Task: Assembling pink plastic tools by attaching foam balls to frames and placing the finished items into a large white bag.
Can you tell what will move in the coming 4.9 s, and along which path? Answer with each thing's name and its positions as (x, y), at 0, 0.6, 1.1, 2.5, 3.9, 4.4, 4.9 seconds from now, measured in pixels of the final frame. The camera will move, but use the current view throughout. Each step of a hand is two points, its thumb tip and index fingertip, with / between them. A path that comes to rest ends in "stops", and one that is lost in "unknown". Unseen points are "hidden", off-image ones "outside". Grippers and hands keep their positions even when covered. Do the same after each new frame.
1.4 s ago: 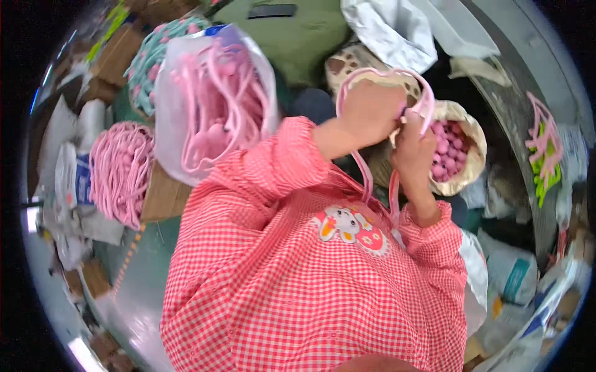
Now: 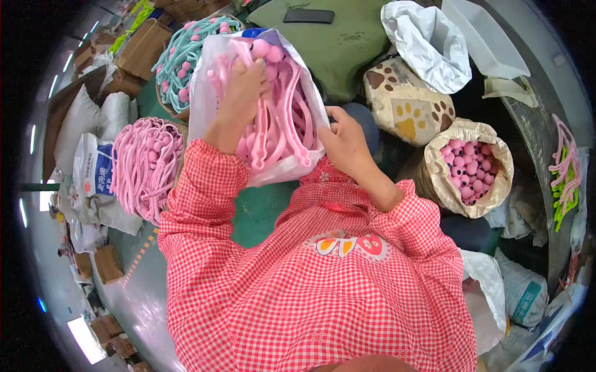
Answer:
pink plastic tool with foam balls: (268, 86) (225, 72) (254, 96) (260, 105) hidden hidden hidden
large white woven sack: (482, 298) (482, 298) (482, 298) (482, 298) (465, 312) (474, 305) (459, 253)
left hand: (265, 61)/(265, 64) (166, 72)/(188, 62) (216, 76)/(230, 73) (285, 102)/(285, 104) (456, 261)/(482, 241) (515, 208)/(505, 200) (507, 189)/(498, 178)
right hand: (322, 126)/(321, 113) (331, 129)/(326, 113) (332, 130)/(330, 113) (328, 131)/(329, 112) (479, 319)/(488, 322) (463, 347)/(467, 345) (493, 357)/(479, 353)

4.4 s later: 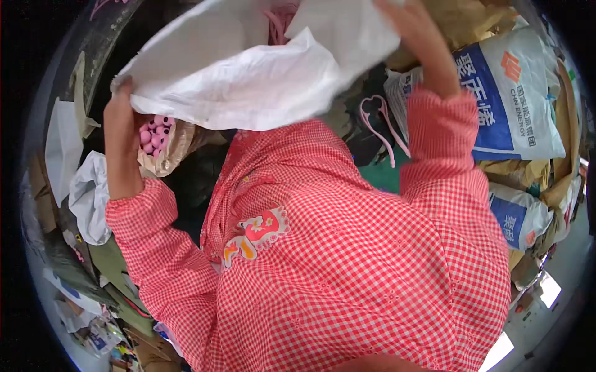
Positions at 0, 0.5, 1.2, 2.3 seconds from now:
large white woven sack: (261, 65) (234, 87) (211, 81) (264, 45)
bare pink plastic frame: (382, 126) (382, 126) (374, 129) outside
left hand: (131, 79)/(142, 82) (124, 105)/(131, 105) (121, 110)/(124, 114) outside
right hand: (371, 21)/(369, 10) outside (377, 157)/(380, 154) (388, 25)/(377, 21)

